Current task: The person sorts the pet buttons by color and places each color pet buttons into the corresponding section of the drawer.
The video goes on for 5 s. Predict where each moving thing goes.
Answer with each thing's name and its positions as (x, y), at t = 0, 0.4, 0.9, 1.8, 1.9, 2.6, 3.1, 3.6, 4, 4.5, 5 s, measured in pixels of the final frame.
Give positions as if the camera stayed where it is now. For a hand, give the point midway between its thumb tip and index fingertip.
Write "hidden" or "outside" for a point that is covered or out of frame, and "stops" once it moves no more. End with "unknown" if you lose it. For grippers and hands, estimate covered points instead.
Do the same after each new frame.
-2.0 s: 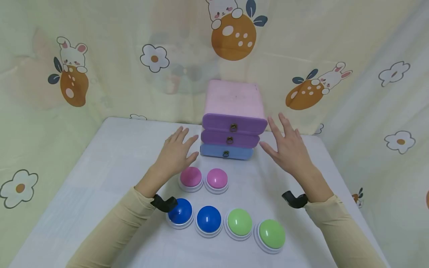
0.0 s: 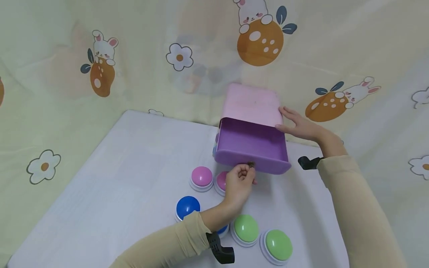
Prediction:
pink pet button: (202, 178) (202, 178) (202, 178) (203, 178) (203, 178) (203, 179) (202, 179) (201, 180) (201, 182) (213, 189) (223, 196)
left hand: (259, 169) (260, 171) (258, 188) (213, 176) stops

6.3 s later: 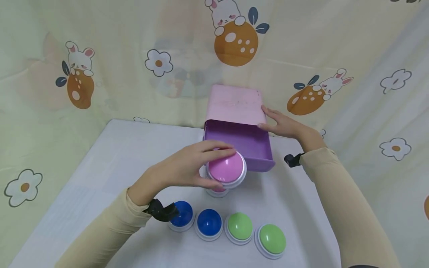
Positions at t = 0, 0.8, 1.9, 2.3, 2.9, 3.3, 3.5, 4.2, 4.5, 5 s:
pink pet button: (226, 167) (218, 133) (229, 142) (228, 140) (230, 136) (232, 131) (234, 131) (230, 127) stops
left hand: (235, 170) (228, 134) (238, 143) (240, 144) (239, 138) (238, 133) (239, 133) (240, 138) (243, 183) (231, 191)

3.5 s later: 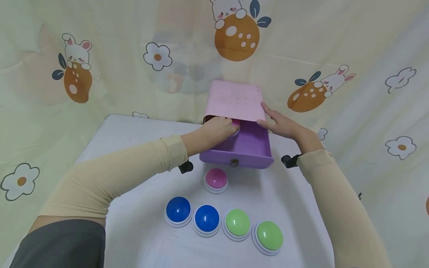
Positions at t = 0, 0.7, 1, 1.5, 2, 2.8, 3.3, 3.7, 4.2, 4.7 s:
pink pet button: (216, 179) (216, 179) (217, 180) (219, 181) (219, 182) (219, 183) (223, 193) (228, 195) (237, 157) (237, 135)
left hand: (238, 129) (239, 135) (242, 180) (230, 188) (230, 186) (229, 186) (234, 196) (239, 200) (252, 163) (251, 136)

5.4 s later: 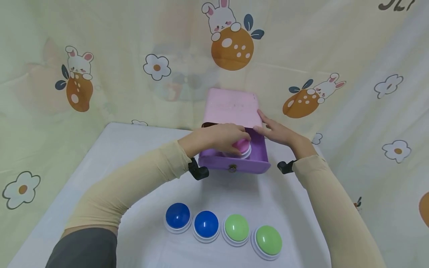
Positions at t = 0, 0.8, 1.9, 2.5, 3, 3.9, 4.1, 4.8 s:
purple drawer with metal knob: (235, 159) (235, 159) (235, 159) (235, 159) (227, 151) (231, 143) (231, 139) (233, 133)
left hand: (252, 147) (257, 149) (249, 152) (199, 166) (203, 206) (206, 209) (206, 209) (221, 198)

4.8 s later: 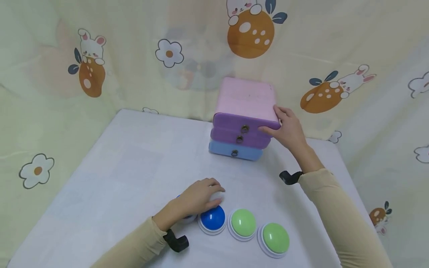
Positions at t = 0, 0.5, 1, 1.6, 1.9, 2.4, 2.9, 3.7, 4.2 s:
purple drawer with metal knob: (240, 138) (240, 138) (241, 140) (240, 157) stops
blue pet button: (212, 219) (212, 219) (212, 219) (212, 219) (212, 219) (213, 217) (214, 218) (215, 219) (223, 205)
left hand: (231, 193) (240, 146) (246, 145) (245, 177) (243, 179) (226, 220) (229, 218) (230, 221) (236, 209)

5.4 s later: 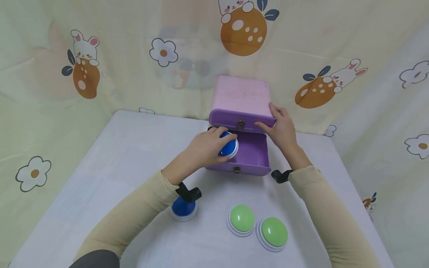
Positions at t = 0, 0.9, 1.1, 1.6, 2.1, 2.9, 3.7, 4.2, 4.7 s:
left hand: (240, 147) (243, 148) (242, 149) (240, 144) (240, 146) (237, 142) (207, 193) (203, 207) (202, 210)

